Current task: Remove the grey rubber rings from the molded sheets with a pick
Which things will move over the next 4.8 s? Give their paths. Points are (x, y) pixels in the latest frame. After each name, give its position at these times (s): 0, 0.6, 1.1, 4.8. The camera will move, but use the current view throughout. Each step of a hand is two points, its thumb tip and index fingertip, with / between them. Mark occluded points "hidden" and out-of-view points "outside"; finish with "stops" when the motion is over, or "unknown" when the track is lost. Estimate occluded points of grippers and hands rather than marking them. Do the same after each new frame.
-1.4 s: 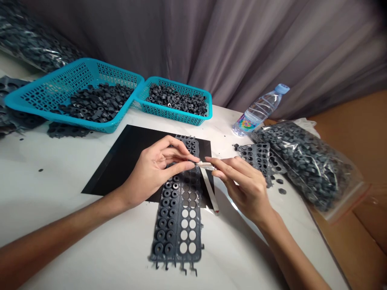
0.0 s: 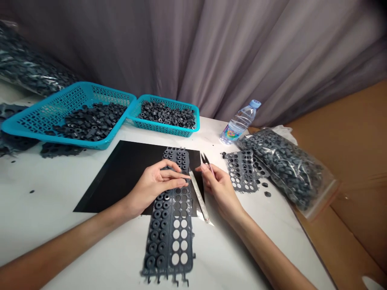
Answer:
small grey rubber ring: (187, 180) (183, 174) (185, 175) (179, 172)
left hand: (187, 181)/(178, 172) (182, 175)/(178, 167) (182, 176)/(181, 163) (177, 172)/(176, 161)
right hand: (201, 165)/(197, 172) (208, 165)/(205, 158) (212, 166)/(208, 162) unknown

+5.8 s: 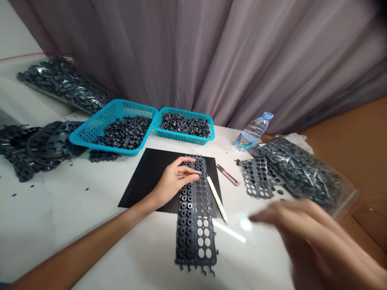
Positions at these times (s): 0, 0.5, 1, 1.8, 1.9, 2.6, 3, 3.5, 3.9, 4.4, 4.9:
small metal thread snips: (228, 176) (227, 172) (230, 170) (222, 182) (222, 183) (222, 185) stops
small grey rubber ring: (200, 175) (206, 181) (209, 182) (209, 178) (209, 179) (212, 183) stops
left hand: (199, 177)/(195, 163) (205, 181)/(201, 168) (211, 186)/(205, 177) (208, 182)/(204, 174) (208, 182)/(204, 174) (212, 187)/(208, 179) (213, 188)/(208, 180) stops

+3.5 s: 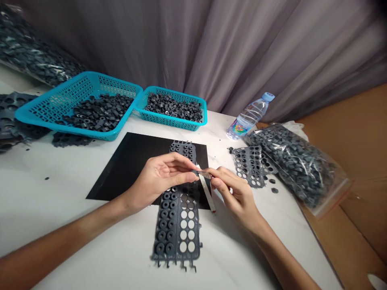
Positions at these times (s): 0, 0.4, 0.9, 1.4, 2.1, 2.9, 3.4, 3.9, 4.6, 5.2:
left hand: (198, 177)/(195, 168) (198, 178)/(194, 169) (198, 178)/(195, 170) (198, 178)/(195, 170) (199, 179)/(195, 170) (198, 179)/(196, 171) (197, 180)/(198, 173) (197, 181)/(199, 174) (197, 181)/(199, 175) (198, 181)/(199, 169)

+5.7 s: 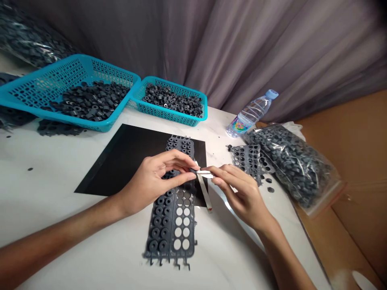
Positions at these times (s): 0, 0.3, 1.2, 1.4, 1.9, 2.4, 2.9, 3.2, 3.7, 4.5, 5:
left hand: (196, 177)/(196, 167) (196, 177)/(195, 168) (196, 174)/(188, 162) (197, 175)/(189, 158) (196, 173)/(190, 164) (196, 174)/(189, 163) (194, 171)/(185, 163) (195, 172)/(185, 162) (195, 174)/(185, 162) (196, 173)/(184, 160) (196, 175)/(182, 164)

